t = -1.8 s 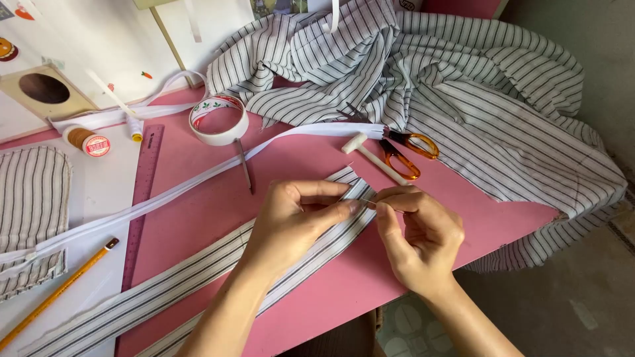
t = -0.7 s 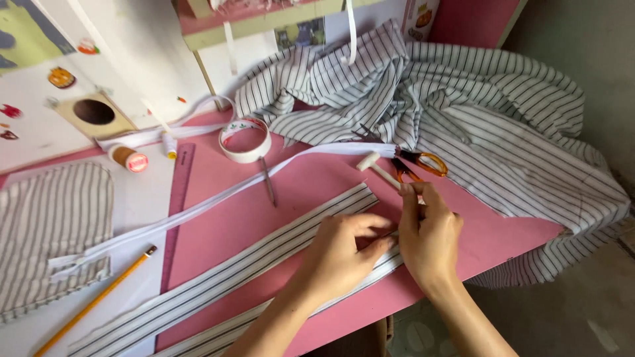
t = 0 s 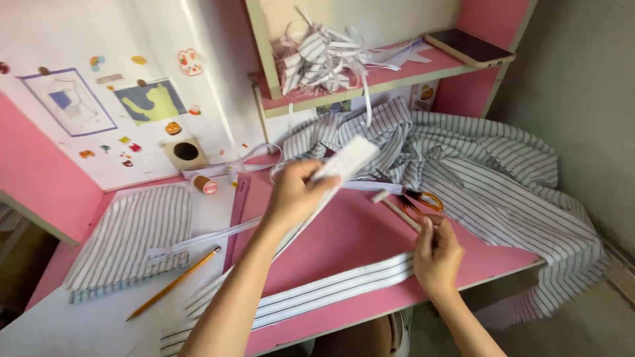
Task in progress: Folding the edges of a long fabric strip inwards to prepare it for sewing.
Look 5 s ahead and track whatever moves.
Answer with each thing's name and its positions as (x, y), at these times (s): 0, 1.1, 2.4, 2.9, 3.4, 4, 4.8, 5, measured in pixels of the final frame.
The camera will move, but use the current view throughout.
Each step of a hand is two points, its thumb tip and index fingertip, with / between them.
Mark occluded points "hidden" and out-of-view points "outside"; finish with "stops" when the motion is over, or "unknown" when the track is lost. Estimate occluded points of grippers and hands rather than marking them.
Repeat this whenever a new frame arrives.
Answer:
long striped fabric strip: (293, 233) (271, 246) (271, 266) (287, 261) (284, 269) (253, 275) (246, 281) (247, 280)
long striped fabric strip: (293, 300) (293, 300) (277, 274) (290, 269) (287, 278) (255, 287) (248, 292) (249, 291)
thin metal sewing needle: hidden hidden hidden hidden (386, 208) (382, 228) stops
left hand: (335, 179)/(318, 189) (355, 269)/(346, 238) (359, 249)/(354, 230) (383, 237)/(374, 203) (373, 240)/(372, 209) (360, 253)/(364, 247) (330, 261)/(346, 247) (340, 256)/(351, 246)
right hand: (427, 222)/(420, 220) (438, 226)/(430, 228) (410, 204)/(400, 218) (406, 204)/(399, 214) (392, 210)/(381, 222) (366, 238)/(359, 229) (374, 253)/(357, 232) (368, 249)/(351, 236)

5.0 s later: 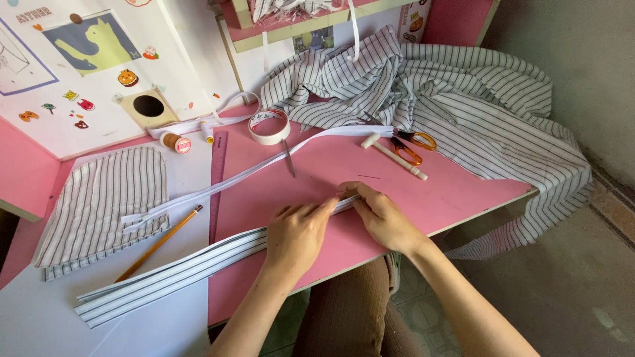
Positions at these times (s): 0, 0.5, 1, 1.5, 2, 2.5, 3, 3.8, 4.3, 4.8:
long striped fabric strip: (228, 254) (218, 269) (270, 244) (265, 239) (268, 251) (268, 250) (264, 250) (265, 250) (244, 250) (248, 245)
yellow pencil: (159, 244) (159, 244) (159, 244) (159, 244) (159, 244) (159, 244) (159, 244) (213, 172) (220, 169) (220, 169)
left hand: (324, 210)/(335, 199) (321, 228)/(320, 219) (227, 271)/(243, 247) (186, 272)/(206, 253) (179, 302)/(176, 342) (158, 347)/outside (90, 231)/(78, 232) (301, 151)/(295, 140) (355, 201)/(352, 214) (345, 196)/(347, 201)
right hand: (353, 201)/(335, 189) (358, 201)/(351, 201) (387, 183)/(382, 182) (386, 183)/(382, 185) (389, 179)/(386, 183) (386, 181)/(383, 184) (382, 190)/(377, 192) (379, 188)/(372, 190) (389, 175)/(394, 163) (373, 182)/(378, 179)

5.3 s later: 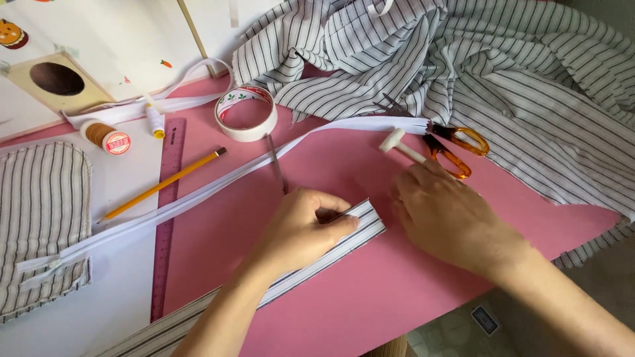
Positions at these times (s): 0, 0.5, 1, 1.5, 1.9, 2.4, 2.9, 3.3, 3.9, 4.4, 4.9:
long striped fabric strip: (270, 291) (276, 286) (282, 285) (283, 285) (284, 285) (285, 284) (293, 287) (247, 294) (240, 287) (238, 291) (235, 292)
thin metal sewing needle: (389, 202) (383, 199) (380, 213) (379, 213) (378, 213) (378, 211) (376, 210) (379, 207) (382, 203) (371, 202) (371, 200)
left hand: (351, 223)/(349, 233) (352, 220)/(334, 235) (356, 219)/(364, 224) (357, 221)/(365, 217) (356, 222)/(364, 215) (356, 221)/(364, 214) (354, 219)/(371, 216) (355, 225)/(379, 209) (354, 202)/(357, 208) (355, 204)/(364, 201) (355, 203)/(365, 202)
right hand: (404, 204)/(409, 202) (393, 207)/(382, 211) (390, 218)/(383, 214) (388, 220)/(382, 215) (387, 221)/(380, 213) (388, 220)/(380, 214) (385, 217)/(379, 215) (392, 219)/(377, 215) (394, 211)/(382, 209) (379, 211)/(375, 216) (376, 211)/(373, 212)

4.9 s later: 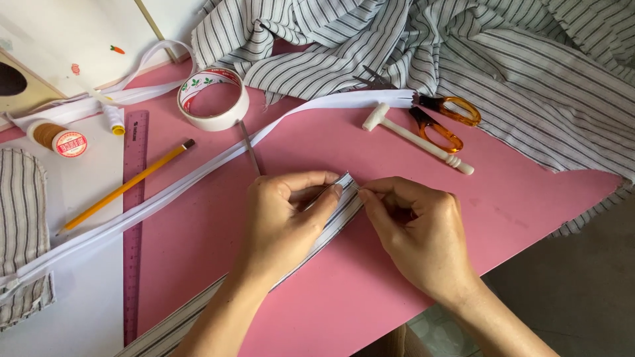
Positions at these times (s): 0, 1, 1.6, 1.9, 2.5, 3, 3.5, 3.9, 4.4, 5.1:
long striped fabric strip: (210, 300) (222, 299) (271, 283) (274, 282) (273, 283) (276, 285) (278, 282) (277, 281) (278, 283) (221, 298)

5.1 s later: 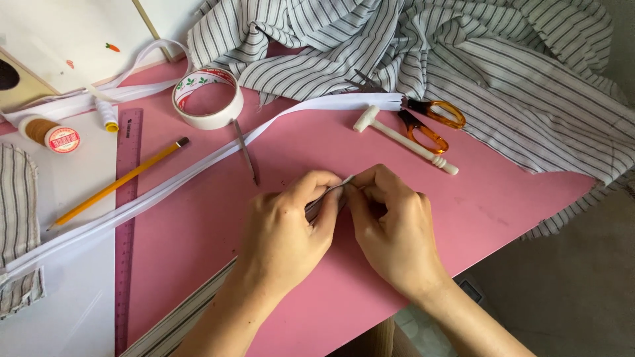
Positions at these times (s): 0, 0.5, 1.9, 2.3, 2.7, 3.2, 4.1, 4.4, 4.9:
long striped fabric strip: (213, 291) (192, 280) (267, 270) (263, 273) stops
right hand: (353, 193)/(354, 195) (355, 184)/(348, 188) (352, 196)/(342, 199) stops

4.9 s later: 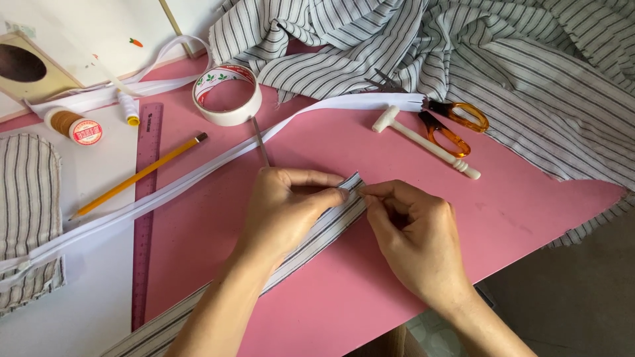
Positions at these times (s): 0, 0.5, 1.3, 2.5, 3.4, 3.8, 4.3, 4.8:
long striped fabric strip: (278, 274) (281, 275) (208, 310) (271, 286) (271, 283) (273, 281) (281, 285) (272, 286)
left hand: (346, 193)/(348, 183) (343, 196)/(353, 184) (342, 196)/(363, 189) (343, 190)/(350, 180) (341, 189)/(349, 179) (332, 196)/(354, 183) (346, 202)/(362, 199) (335, 197)/(355, 190)
right hand: (371, 198)/(359, 200) (369, 201)/(364, 204) (372, 195)/(370, 200) (373, 195)/(359, 192) (371, 197)/(357, 194) (373, 199)/(359, 193) (366, 197)/(372, 207) (368, 197)/(353, 188)

